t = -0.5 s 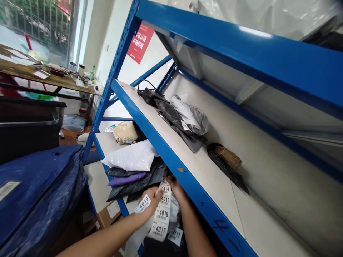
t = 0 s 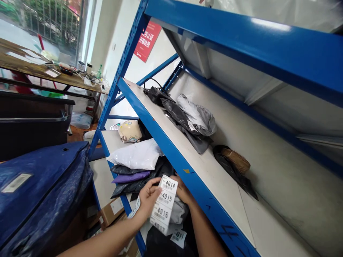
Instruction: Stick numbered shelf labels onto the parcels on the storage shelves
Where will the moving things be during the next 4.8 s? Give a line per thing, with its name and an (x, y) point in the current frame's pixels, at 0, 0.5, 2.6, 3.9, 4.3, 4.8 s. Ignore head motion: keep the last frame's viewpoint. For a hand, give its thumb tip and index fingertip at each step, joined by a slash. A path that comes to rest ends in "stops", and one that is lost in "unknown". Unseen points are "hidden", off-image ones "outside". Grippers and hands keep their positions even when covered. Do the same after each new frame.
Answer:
strip of numbered labels: (165, 204) (166, 204) (150, 199) (141, 197) (144, 186) (146, 190)
white plastic parcel: (136, 155) (136, 155) (136, 155) (135, 147) stops
flat black plastic parcel: (126, 170) (126, 170) (126, 170) (131, 164) (130, 166) (129, 167)
label numbered 4019: (135, 208) (149, 197) (134, 197) (127, 186) (132, 181) (134, 188)
left hand: (163, 187)/(162, 183) (168, 181)/(164, 191) (156, 184)/(155, 190) (146, 192)/(147, 191) (149, 177)/(151, 180) (152, 179)/(154, 180)
right hand: (170, 179)/(168, 185) (167, 178)/(168, 181) (158, 182)/(155, 184) (147, 148)/(146, 146) (147, 146)/(145, 145) (146, 143)/(145, 142)

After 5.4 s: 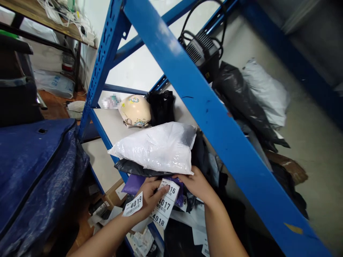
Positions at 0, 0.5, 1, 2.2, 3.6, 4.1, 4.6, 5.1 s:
strip of numbered labels: (165, 204) (164, 201) (165, 206) (165, 189) (161, 198) (140, 214) (153, 191) (151, 198)
flat black plastic parcel: (140, 169) (136, 187) stops
label numbered 4019: (133, 204) (133, 203) (134, 216) (142, 205) hidden (112, 219) (136, 174) (138, 183)
left hand: (168, 184)/(169, 192) (167, 182)/(167, 187) (165, 193)/(157, 208) (162, 182)/(163, 179) unknown
right hand: (175, 172)/(172, 174) (171, 185)/(169, 181) (176, 186)/(171, 187) (165, 164)/(164, 162) (166, 174)/(164, 174) (177, 171)/(178, 158) (175, 158)/(176, 155) (174, 159)/(172, 160)

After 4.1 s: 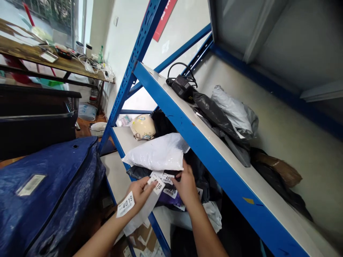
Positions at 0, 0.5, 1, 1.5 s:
strip of numbered labels: (146, 203) (156, 187) (155, 193) (140, 208)
label numbered 4019: (125, 204) (143, 172) (144, 180) hidden
left hand: (158, 181)/(152, 189) (170, 162)/(165, 165) (168, 163)/(159, 173) (154, 178)/(150, 184)
right hand: (176, 173)/(177, 162) (172, 160)/(174, 159) (173, 162)/(171, 163) (167, 190)/(162, 182)

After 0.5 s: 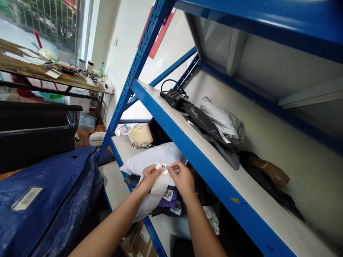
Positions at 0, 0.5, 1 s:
strip of numbered labels: (153, 194) (152, 201) (137, 215)
label numbered 4019: (140, 180) (142, 188) hidden
left hand: (166, 168)/(162, 172) (165, 170)/(156, 180) (150, 184)/(147, 191)
right hand: (168, 167)/(170, 166) (170, 169)/(168, 170) (164, 197)/(159, 189)

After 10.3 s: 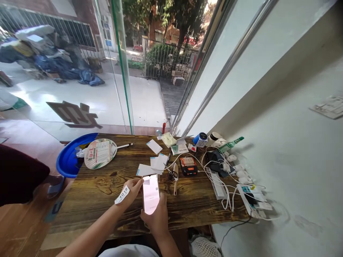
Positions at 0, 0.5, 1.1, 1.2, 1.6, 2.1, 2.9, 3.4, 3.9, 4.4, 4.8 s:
label numbered 4019: (122, 194) (92, 197) (76, 211) (74, 213) (74, 214) (64, 218) hidden hidden hidden hidden hidden
smartphone: (151, 193) (127, 191) (132, 196) (131, 197) (124, 195) (118, 192) (100, 201) (97, 202) (99, 203) (101, 205) (101, 205)
left hand: (143, 178)/(142, 188) (119, 176)/(112, 190) (101, 187)/(97, 191) (100, 188)/(96, 193) (100, 188)/(97, 193) (100, 191)/(109, 190) (78, 235)/(100, 178) (79, 233)/(98, 179) (83, 232)/(99, 179) (82, 237)/(101, 181) (82, 235)/(100, 182)
right hand: (146, 209)/(156, 193) (123, 209)/(132, 192) (127, 209)/(135, 199) (125, 210)/(135, 199) (110, 211)/(126, 195) (101, 211)/(119, 192) (100, 219)/(106, 189) (94, 219)/(104, 190) (99, 218)/(108, 188) (111, 187)/(108, 193) (111, 188)/(107, 193)

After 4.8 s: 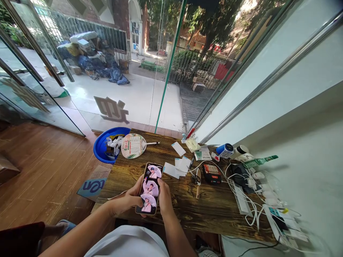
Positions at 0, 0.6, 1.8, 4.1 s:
left hand: (140, 207)/(144, 170) (144, 213)/(145, 172) (139, 209)/(146, 172) unknown
right hand: (158, 176)/(152, 180) (159, 177)/(154, 178) (161, 178)/(153, 180) (119, 207)/(111, 206)

